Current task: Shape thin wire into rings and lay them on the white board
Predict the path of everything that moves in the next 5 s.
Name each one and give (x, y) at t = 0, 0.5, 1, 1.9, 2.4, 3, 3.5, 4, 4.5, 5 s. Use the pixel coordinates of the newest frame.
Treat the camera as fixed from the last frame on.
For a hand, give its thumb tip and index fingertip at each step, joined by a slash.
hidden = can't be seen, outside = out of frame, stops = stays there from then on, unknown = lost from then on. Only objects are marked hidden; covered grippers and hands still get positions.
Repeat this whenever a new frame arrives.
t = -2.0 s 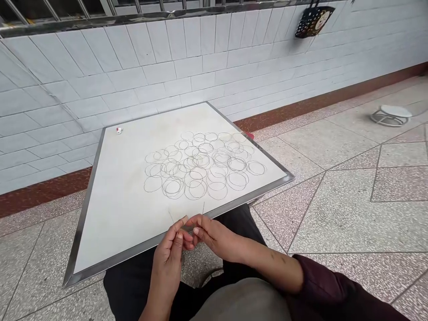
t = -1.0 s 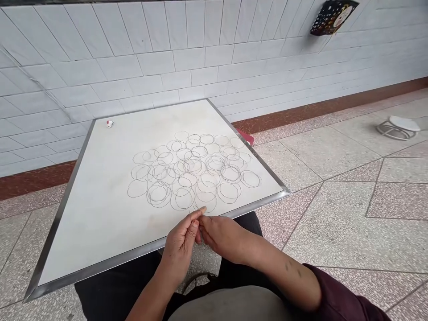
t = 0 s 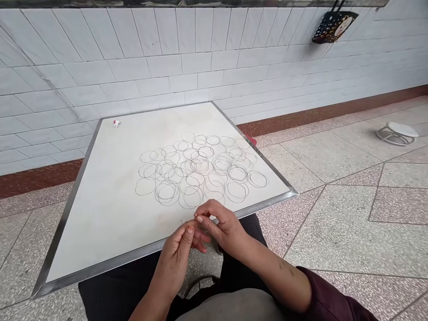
thin wire loop: (197, 225) (203, 229) (209, 233) (210, 232) (212, 234) (214, 234) (216, 237) (217, 243) (216, 240) (214, 240)
left hand: (195, 225)/(207, 226) (203, 226)/(209, 245) (205, 226)/(202, 213) (201, 222)/(195, 205) (205, 226)/(193, 203) (202, 227)/(193, 202) (203, 223)/(193, 203) (205, 226)/(194, 205) (203, 228)/(198, 208) (203, 228)/(201, 210)
right hand: (198, 218)/(195, 220) (198, 226)/(189, 215) (200, 224)/(201, 226) (202, 225)/(199, 217) (202, 221)/(197, 216) (206, 220)/(201, 220) (209, 227)/(203, 229) (209, 229)/(204, 226) (207, 228)/(203, 224) (205, 230)/(200, 233)

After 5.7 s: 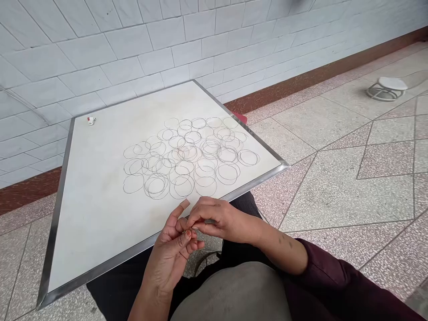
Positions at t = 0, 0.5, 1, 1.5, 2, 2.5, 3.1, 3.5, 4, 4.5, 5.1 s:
thin wire loop: (205, 235) (206, 236) (204, 233) (204, 233) (200, 237) (200, 237) (197, 237) (194, 233) (190, 234) (167, 199) (170, 150)
left hand: (194, 230)/(187, 203) (191, 234)/(188, 206) (191, 227)/(184, 203) (190, 229)/(185, 208) (184, 233)/(176, 208) (185, 237)/(177, 210) (183, 239)/(173, 210) (177, 237)/(167, 210) (175, 238)/(164, 211) (153, 205)/(139, 189) (161, 154)/(153, 140)
right hand: (195, 231)/(188, 229) (193, 231)/(188, 234) (194, 225)/(187, 229) (192, 224)/(183, 229) (192, 213)/(186, 214) (188, 225)/(182, 228) (186, 231)/(180, 229) (187, 217)/(183, 215) (187, 218)/(185, 217) (185, 187)/(179, 198) (181, 142)/(178, 145)

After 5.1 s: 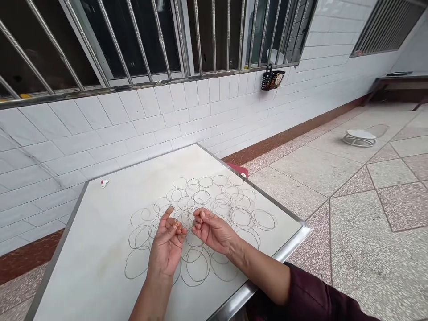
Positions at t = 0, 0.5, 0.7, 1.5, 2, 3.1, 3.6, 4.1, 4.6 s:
thin wire loop: (189, 220) (189, 222) (190, 223) (193, 224) (191, 221) (188, 224) (199, 231) (197, 232) (198, 235)
left hand: (179, 225)/(171, 209) (182, 229)/(174, 213) (182, 230)/(175, 214) (186, 232)/(180, 218) (184, 230)/(177, 216) (180, 229)/(172, 218) (191, 233)/(183, 219) (187, 230)/(186, 220) (190, 232)/(189, 222)
right hand: (200, 213)/(196, 215) (200, 212)/(194, 216) (199, 213)/(193, 218) (201, 215)/(194, 220) (202, 215)/(194, 218) (199, 218)/(199, 224) (196, 228)/(192, 225) (197, 229)/(195, 231) (200, 232)/(197, 233)

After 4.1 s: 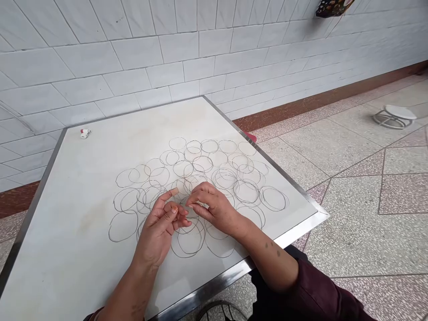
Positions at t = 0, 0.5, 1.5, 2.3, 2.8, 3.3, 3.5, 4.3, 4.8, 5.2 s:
thin wire loop: (191, 209) (191, 212) (191, 214) (193, 211) (194, 212) (197, 219) (198, 223) (198, 220) (201, 220) (202, 223)
left hand: (177, 206)/(178, 191) (182, 209)/(182, 194) (183, 209)/(182, 195) (185, 215)/(179, 193) (185, 217)/(182, 192) (187, 213)/(189, 197) (189, 217)/(192, 200) (186, 213)/(190, 199) (190, 216)/(188, 199) (191, 216)/(191, 200)
right hand: (191, 205)/(188, 208) (194, 208)/(190, 210) (194, 208)/(189, 211) (198, 201)/(191, 204) (199, 199)/(193, 202) (191, 213)/(188, 216) (190, 218)/(189, 217) (194, 204)/(192, 207) (192, 210)/(187, 209) (192, 214)/(187, 215)

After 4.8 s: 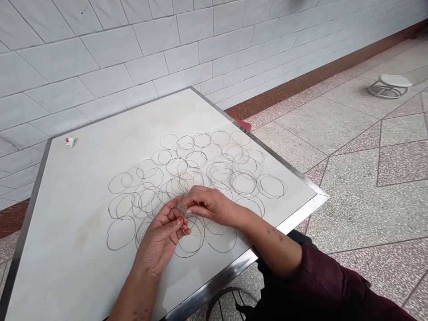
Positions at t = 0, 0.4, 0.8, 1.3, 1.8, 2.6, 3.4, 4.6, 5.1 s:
thin wire loop: (197, 220) (198, 223) (199, 222) (197, 221) (196, 221) (197, 218) (193, 212) (177, 209) (175, 209)
left hand: (185, 218)/(182, 199) (186, 218)/(185, 200) (187, 218)/(186, 201) (184, 220)/(184, 199) (185, 221)/(184, 200) (186, 219)/(185, 198) (184, 219)/(176, 195) (169, 211)/(155, 193) (169, 212)/(156, 196)
right hand: (186, 211)/(181, 211) (186, 215)/(182, 217) (187, 214)/(182, 217) (187, 213)/(182, 217) (188, 213)/(179, 217) (188, 208)/(182, 208) (192, 197)/(186, 197) (189, 216)/(187, 208) (183, 219)/(183, 211)

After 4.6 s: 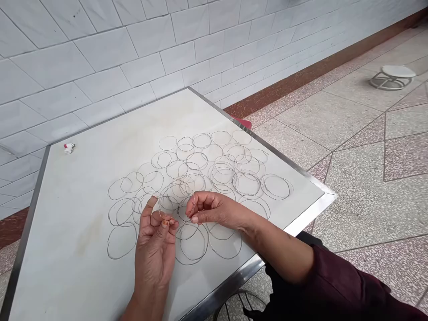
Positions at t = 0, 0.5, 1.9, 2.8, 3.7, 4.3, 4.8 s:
thin wire loop: (178, 216) (176, 216) (176, 216) (179, 217) (177, 214) (175, 208) (175, 208)
right hand: (191, 223)/(188, 214) (185, 226)/(185, 218) (187, 217)/(186, 219) (183, 219)/(181, 224) (184, 221)/(180, 220) (183, 213)/(187, 210) (187, 209)/(190, 210)

